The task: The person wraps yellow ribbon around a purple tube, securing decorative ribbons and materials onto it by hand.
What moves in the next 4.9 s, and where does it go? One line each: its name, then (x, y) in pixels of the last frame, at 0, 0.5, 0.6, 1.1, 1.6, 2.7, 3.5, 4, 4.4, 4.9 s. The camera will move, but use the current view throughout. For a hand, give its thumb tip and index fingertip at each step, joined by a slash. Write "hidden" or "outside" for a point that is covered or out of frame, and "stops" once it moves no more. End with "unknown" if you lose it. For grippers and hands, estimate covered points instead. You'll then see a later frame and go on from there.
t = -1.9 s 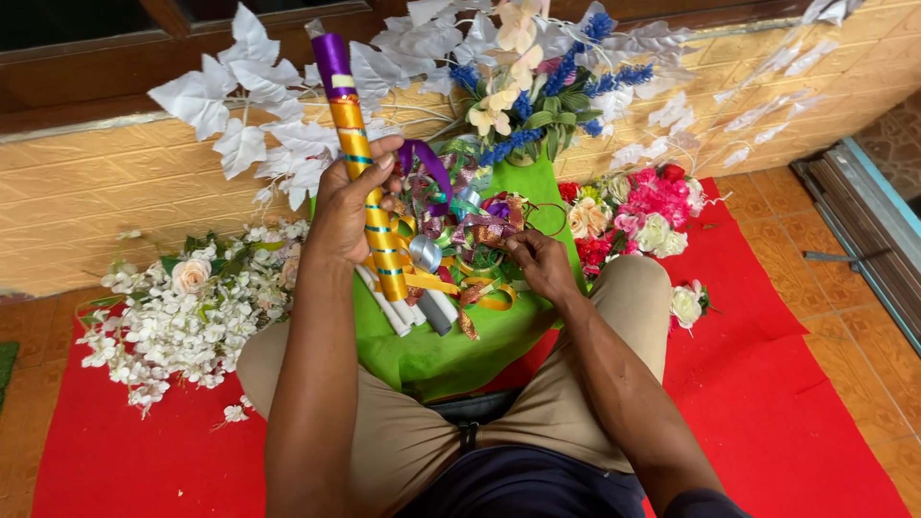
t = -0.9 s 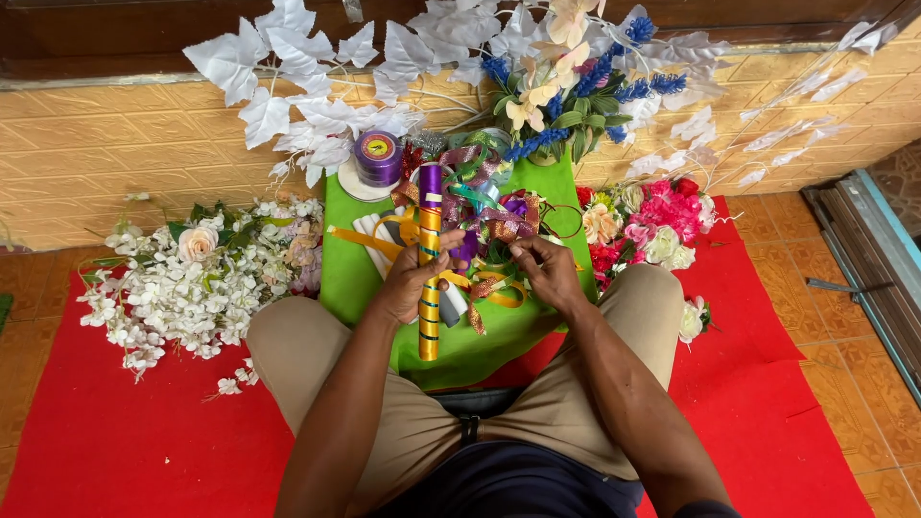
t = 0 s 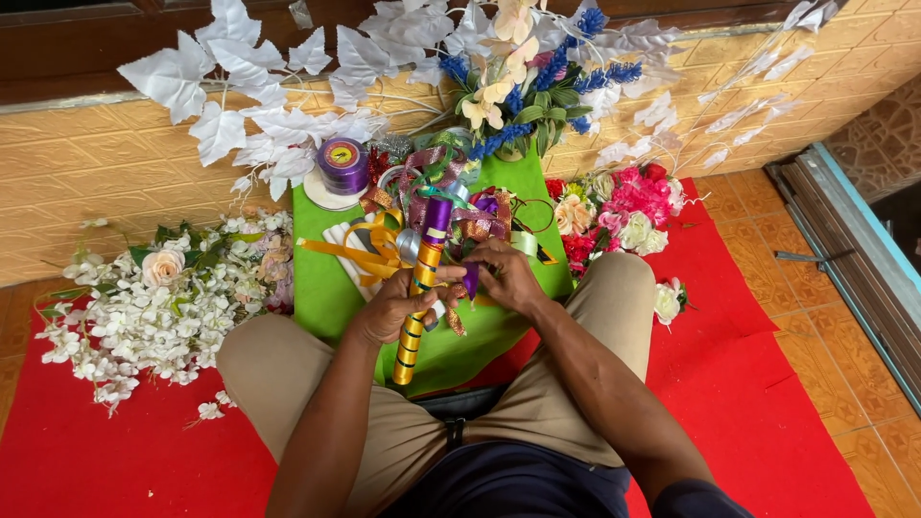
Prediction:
gold ribbon-wrapped tube with purple end: (422, 291) (376, 274) (373, 269) (357, 262) (361, 272) (449, 246) (455, 252) (406, 227) (403, 231) (468, 251)
purple satin ribbon strip: (469, 278) (455, 240) (452, 238) (456, 228) (472, 233) (485, 240) (487, 243) (489, 243) (470, 247) (491, 238)
left hand: (439, 294)/(460, 271) (385, 279)/(410, 248) (378, 276)/(403, 243) (365, 246)/(381, 222) (369, 242)/(374, 242) (480, 234)/(465, 230) (480, 237)/(469, 235) (398, 215)/(403, 211) (403, 225)/(400, 217) (462, 274)/(481, 233)
right hand: (475, 268)/(466, 261) (499, 242)/(495, 239) (501, 240)/(498, 238) (516, 234)/(510, 227) (525, 225)/(528, 203) (486, 258)/(478, 249) (487, 238)/(489, 240) (510, 228)/(509, 234) stops

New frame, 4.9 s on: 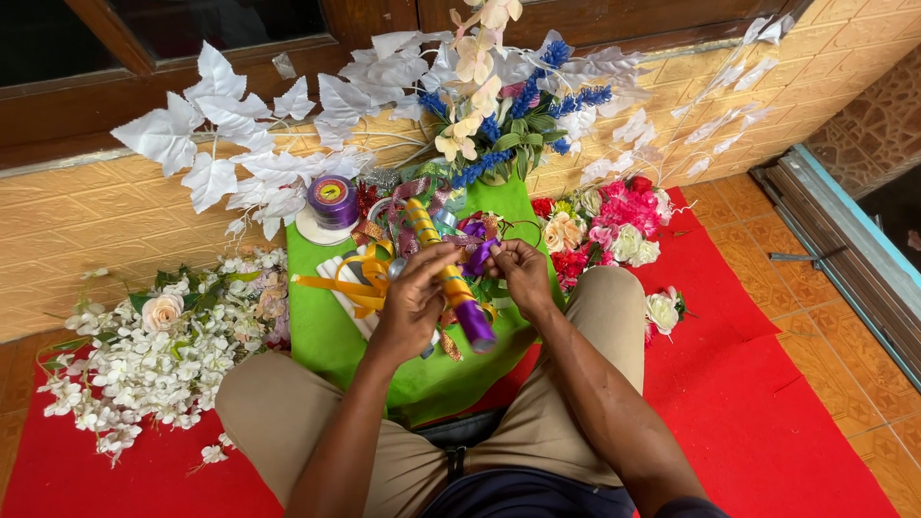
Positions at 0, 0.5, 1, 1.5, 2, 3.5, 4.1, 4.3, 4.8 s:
gold ribbon-wrapped tube with purple end: (448, 273) (436, 281) (450, 298) (467, 312) (481, 314) (428, 323) (430, 326) (428, 326) (416, 318)
purple satin ribbon strip: (475, 259) (467, 265) (457, 269) (432, 272) (435, 273) (465, 265) (449, 284) (445, 288) (434, 286)
left hand: (443, 296)/(458, 255) (458, 296)/(452, 283) (455, 309)/(458, 300) (482, 341)/(478, 326) (487, 352)/(493, 345) (443, 302)/(439, 284) (443, 295)/(441, 285) (443, 293)/(436, 290) (433, 287)/(425, 293)
right hand: (495, 247)/(494, 250) (491, 251)/(491, 252) (481, 259)/(488, 248) (476, 267)/(469, 262) (470, 264)/(472, 257) (468, 269)/(476, 239) (460, 279)/(458, 260) (453, 288)/(446, 276) (446, 291)/(438, 277)

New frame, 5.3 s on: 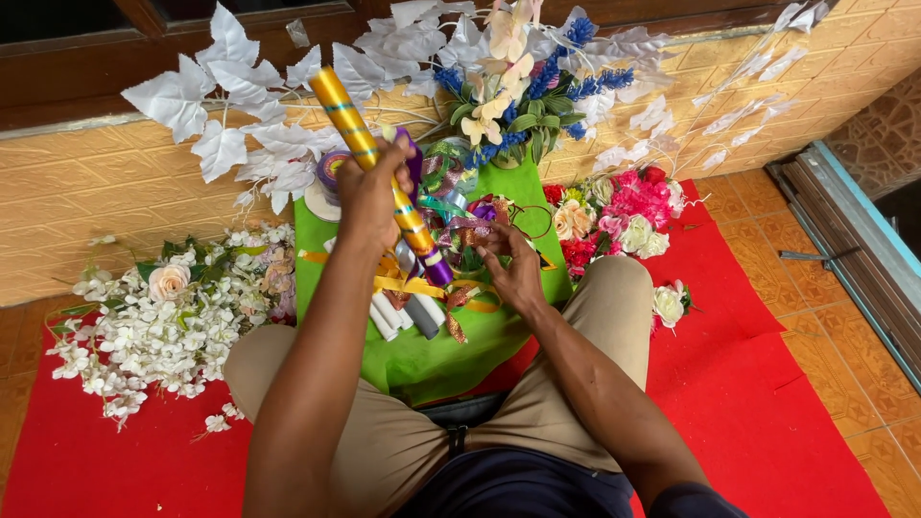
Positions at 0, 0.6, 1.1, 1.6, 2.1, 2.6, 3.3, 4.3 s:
gold ribbon-wrapped tube with purple end: (381, 178) (424, 280) (428, 303) (439, 310) (426, 307) (429, 306) (432, 317) (426, 316)
purple satin ribbon strip: (412, 158) (464, 280) (471, 290) (477, 270) (462, 261) stops
left hand: (404, 142)/(398, 150) (456, 257)/(448, 260) (456, 282)/(447, 286) (438, 266)/(459, 275) (450, 272)/(444, 275) (453, 280)/(453, 279) (435, 266)/(455, 276) (422, 256)/(451, 286)
right hand: (480, 252)/(491, 224) (486, 243)/(480, 233) (459, 282)/(454, 277) (482, 239)/(478, 237) (467, 234)/(465, 233) (444, 259)/(442, 257) (449, 248)/(450, 237) (442, 264)/(442, 254)

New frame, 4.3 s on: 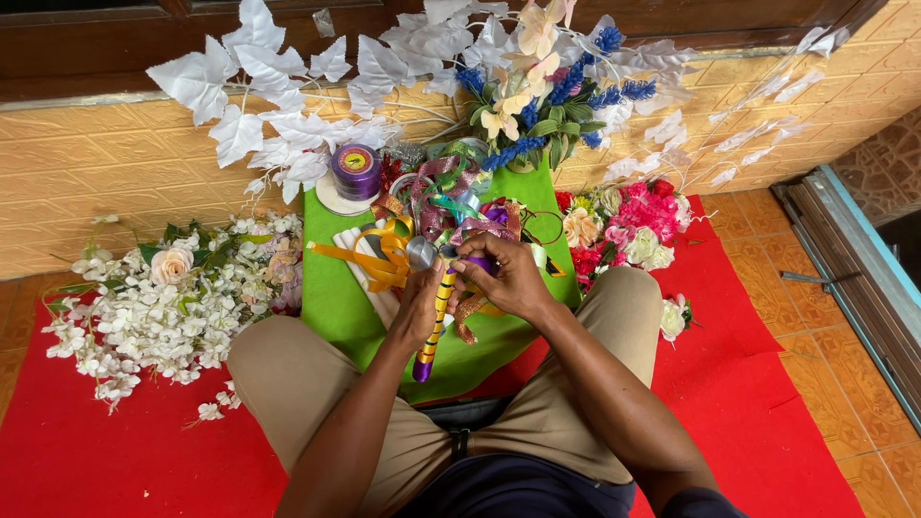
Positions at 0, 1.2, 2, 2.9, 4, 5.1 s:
purple satin ribbon strip: (476, 265) (471, 267) (456, 269) (461, 268) (473, 257) (478, 265)
left hand: (436, 259)/(462, 291) (435, 257)/(461, 293) (428, 262)/(464, 307) (430, 262)/(475, 297) (452, 272)/(462, 267) (441, 271)/(465, 282)
right hand: (457, 268)/(458, 258) (456, 265)/(456, 259) (458, 261)/(459, 264) (465, 261)/(465, 262) (473, 253)/(474, 254) (471, 267)/(470, 271)

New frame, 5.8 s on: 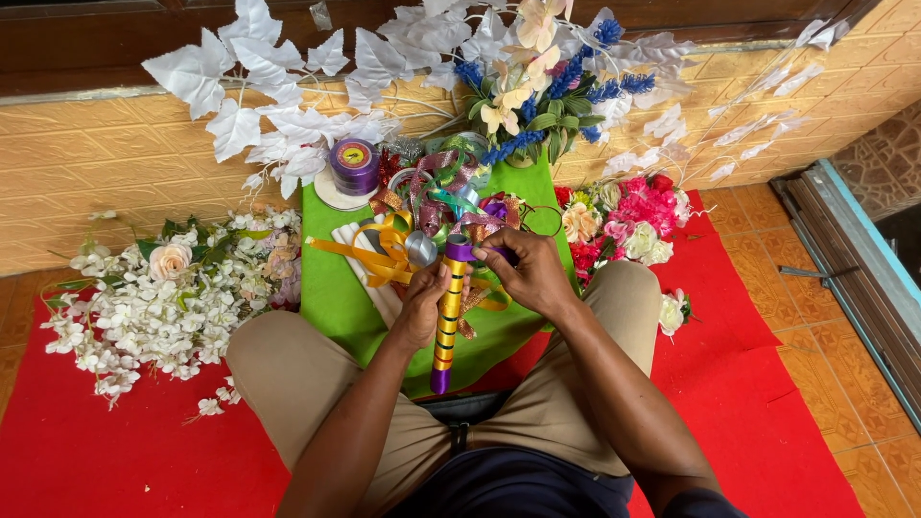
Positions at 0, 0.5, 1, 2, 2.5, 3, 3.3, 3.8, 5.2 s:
gold ribbon-wrapped tube with purple end: (449, 314) (444, 326) (447, 328) (449, 325) (451, 325) (442, 316) (441, 311) (464, 297) (477, 293)
purple satin ribbon strip: (469, 253) (460, 251) (460, 254) (457, 260) (456, 263) (434, 245) (413, 245) (422, 247) (424, 255)
left hand: (445, 263)/(468, 268) (439, 266)/(459, 266) (436, 260)/(471, 268) (435, 265)/(465, 260) (432, 267)/(461, 266) (404, 249)/(432, 257) (388, 246)/(423, 254) (408, 255)/(412, 236) (434, 265)/(419, 237)
right hand: (480, 249)/(482, 255) (478, 250)/(479, 256) (475, 253)/(475, 259) (471, 258)/(473, 263) (471, 258)/(473, 264) (469, 283)/(462, 275) (436, 319)/(429, 310) (461, 317)/(462, 289) (468, 306)/(475, 285)

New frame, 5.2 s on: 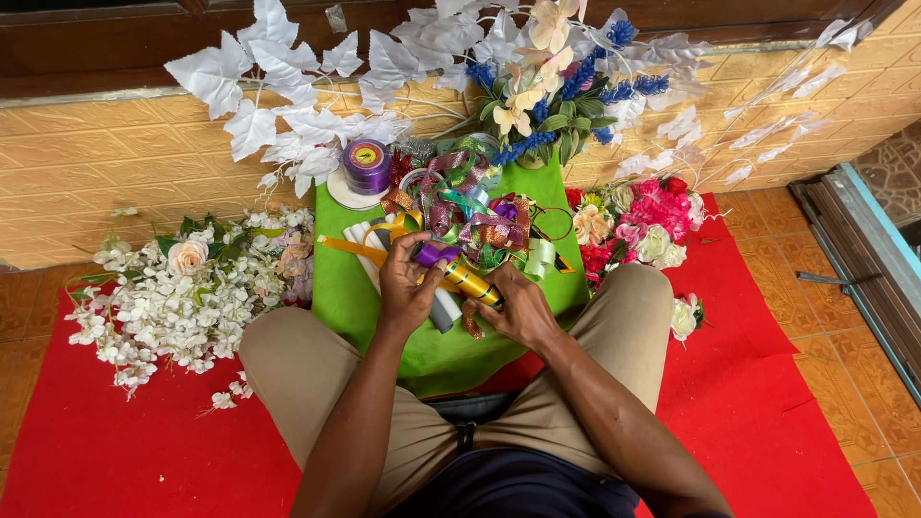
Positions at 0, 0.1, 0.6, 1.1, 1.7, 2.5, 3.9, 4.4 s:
purple satin ribbon strip: (433, 255) (433, 255) (428, 261) (423, 267) (426, 280) (423, 275) (438, 253) (433, 262)
left hand: (443, 264)/(429, 237) (444, 264)/(430, 238) (438, 271)/(424, 247) (439, 282)/(427, 254) (422, 266)/(438, 265) (406, 250)/(434, 260) (436, 271)/(439, 271) (431, 260)/(430, 261)
right hand: (476, 306)/(484, 286) (479, 305)/(484, 286) (474, 299)/(480, 276) (476, 302)/(480, 281) (475, 307)/(476, 287) (481, 297)/(484, 279) (487, 288)/(491, 267) (484, 294)/(487, 274)

